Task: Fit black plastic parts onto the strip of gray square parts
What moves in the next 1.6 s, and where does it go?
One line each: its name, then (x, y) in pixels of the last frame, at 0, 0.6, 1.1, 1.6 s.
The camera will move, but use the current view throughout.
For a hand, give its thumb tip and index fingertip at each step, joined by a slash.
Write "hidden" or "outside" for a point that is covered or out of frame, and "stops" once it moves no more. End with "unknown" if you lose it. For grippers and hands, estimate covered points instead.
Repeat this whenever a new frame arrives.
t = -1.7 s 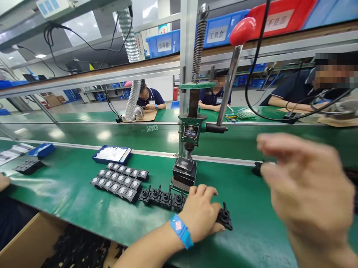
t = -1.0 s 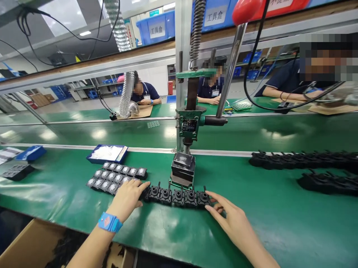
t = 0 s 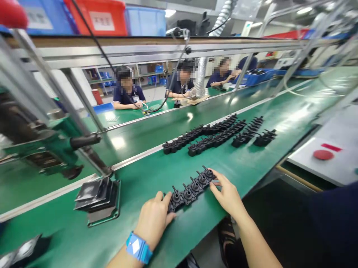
strip of assembled black parts: (190, 191) (224, 150) (208, 159) hidden
left hand: (168, 211)/(170, 193) (212, 166)/(208, 150) (176, 230)/(182, 214) outside
right hand: (210, 181)/(208, 168) (230, 150)/(238, 142) unknown

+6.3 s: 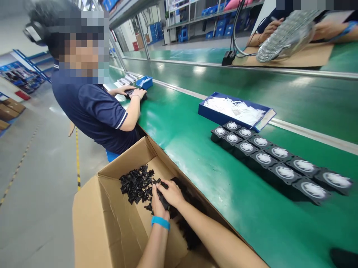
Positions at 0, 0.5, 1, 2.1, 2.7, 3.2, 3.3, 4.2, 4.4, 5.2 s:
bunch of black plastic parts: (163, 195) (207, 242) hidden hidden hidden hidden hidden hidden hidden hidden

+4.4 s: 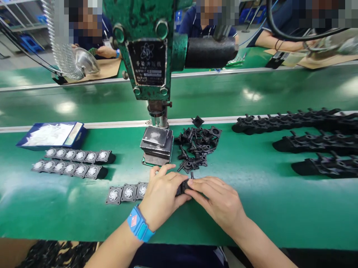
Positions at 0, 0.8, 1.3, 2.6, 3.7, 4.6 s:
black plastic cover with spout: hidden hidden (206, 180) (173, 188) hidden hidden
left hand: (188, 195)/(189, 178) (169, 194)/(174, 168) (167, 194)/(173, 164) (172, 196)/(172, 178) (155, 193)/(156, 165) (156, 195)/(157, 180)
right hand: (192, 188)/(192, 186) (201, 180)/(191, 172) (210, 184)/(208, 177) (204, 163)/(201, 157) (153, 186)/(151, 186) (156, 186)/(150, 187)

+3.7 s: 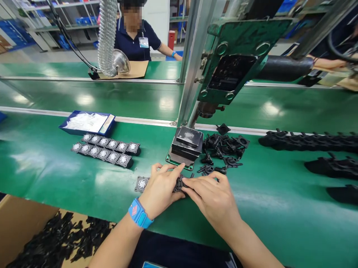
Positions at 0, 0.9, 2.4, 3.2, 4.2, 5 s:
black plastic cover with spout: hidden hidden (242, 211) (169, 185) (171, 183) (171, 183)
left hand: (180, 191)/(185, 164) (182, 193)/(185, 179) (168, 194)/(170, 174) (169, 195)/(170, 177) (152, 197)/(152, 165) (155, 194)/(157, 171)
right hand: (187, 183)/(184, 182) (190, 183)/(183, 184) (241, 222)/(240, 209) (166, 183)/(169, 188) unknown

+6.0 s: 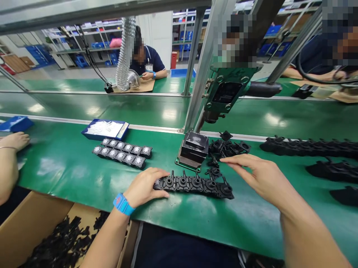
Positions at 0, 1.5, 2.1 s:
black plastic cover with spout: hidden (244, 183) (205, 186)
right hand: (224, 164)/(216, 161) (249, 187)/(253, 185) (211, 191)/(214, 187)

